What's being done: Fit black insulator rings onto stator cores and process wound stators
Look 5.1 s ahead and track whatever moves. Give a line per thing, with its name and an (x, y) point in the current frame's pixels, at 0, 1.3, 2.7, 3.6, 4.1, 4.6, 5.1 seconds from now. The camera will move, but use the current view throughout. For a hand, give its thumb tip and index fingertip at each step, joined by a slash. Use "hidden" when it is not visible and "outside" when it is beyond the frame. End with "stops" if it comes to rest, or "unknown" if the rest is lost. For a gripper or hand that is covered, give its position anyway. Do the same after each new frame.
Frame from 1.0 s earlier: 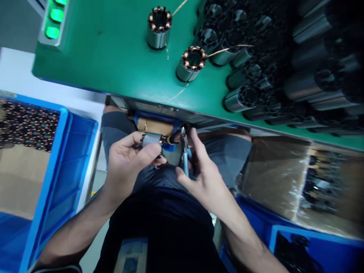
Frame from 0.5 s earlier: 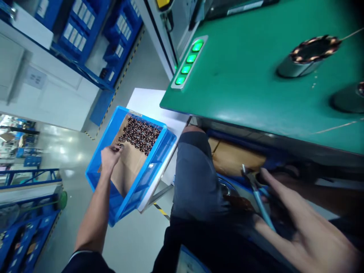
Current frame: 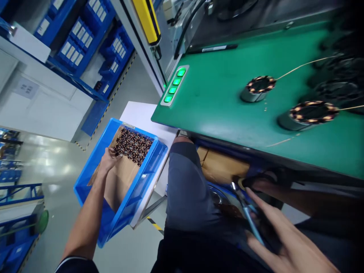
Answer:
blue-handled wire cutters: (246, 208) (334, 258) (314, 237) (257, 194) (265, 202) (255, 204) (361, 266)
copper-wound stator: (258, 89) (259, 194) (296, 206) (115, 159) (117, 155) hidden hidden
copper-wound stator: (307, 116) (307, 116) (307, 116) (307, 116) (307, 116) (308, 108) (279, 196)
left hand: (120, 150)/(117, 150) (280, 209)/(273, 205) (341, 226)/(301, 217) (119, 161)/(113, 162) (129, 149)/(118, 151) (321, 125)/(314, 110) (324, 223)/(306, 214)
right hand: (247, 222)/(246, 190) (311, 261)/(289, 227) (291, 234)/(306, 204) (252, 197)/(271, 169) (258, 206)/(263, 178) (261, 225)/(250, 182) (337, 272)/(317, 217)

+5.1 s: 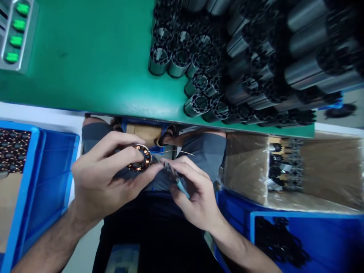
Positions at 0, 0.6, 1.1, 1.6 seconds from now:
blue-handled wire cutters: (176, 177) (168, 177) (165, 167) (166, 169)
copper-wound stator: (138, 158) (137, 166) (139, 148) (148, 154)
left hand: (158, 165)/(148, 165) (152, 171)/(141, 174) (143, 149)/(146, 151) (157, 157)/(154, 161)
right hand: (174, 185)/(158, 162) (166, 182)/(147, 161) (161, 173)/(154, 148) (160, 169)/(155, 149)

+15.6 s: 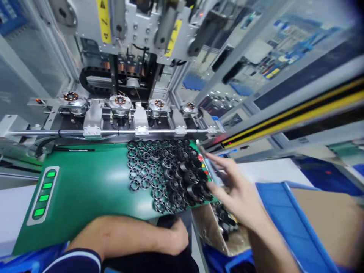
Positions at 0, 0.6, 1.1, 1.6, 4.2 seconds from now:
blue-handled wire cutters: (209, 165) (199, 178) stops
copper-wound stator: (71, 98) (71, 98) (65, 99) (58, 88) hidden
copper-wound stator: (158, 104) (158, 104) (158, 104) hidden (149, 101)
copper-wound stator: (189, 107) (189, 107) (189, 107) hidden (198, 93)
left hand: (192, 244)/(197, 236) outside/(147, 240) (74, 110)/(62, 102) (72, 98)/(64, 88) (152, 107)/(145, 102)
right hand: (206, 178)/(202, 153) (197, 176)/(189, 157) (112, 118)/(115, 109) (109, 116)/(114, 110) (192, 101)/(193, 95)

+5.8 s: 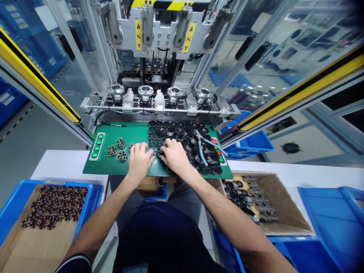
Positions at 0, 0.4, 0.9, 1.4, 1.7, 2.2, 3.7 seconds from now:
unwound stator core with black insulator: (152, 152) (143, 166) (134, 172) (135, 169) (136, 176) (137, 138) (179, 88)
unwound stator core with black insulator: (161, 153) (158, 162) (151, 167) (151, 165) (148, 170) (181, 121) (211, 81)
left hand: (154, 156)/(153, 157) (148, 171)/(141, 158) (139, 176)/(137, 169) (140, 173)/(135, 165) (141, 175)/(136, 168) (139, 145)/(138, 136) (178, 103)/(178, 84)
right hand: (160, 155)/(160, 155) (154, 170)/(156, 157) (146, 170)/(148, 165) (146, 170)/(152, 161) (141, 173)/(149, 165) (181, 128)/(179, 118) (210, 85)/(217, 86)

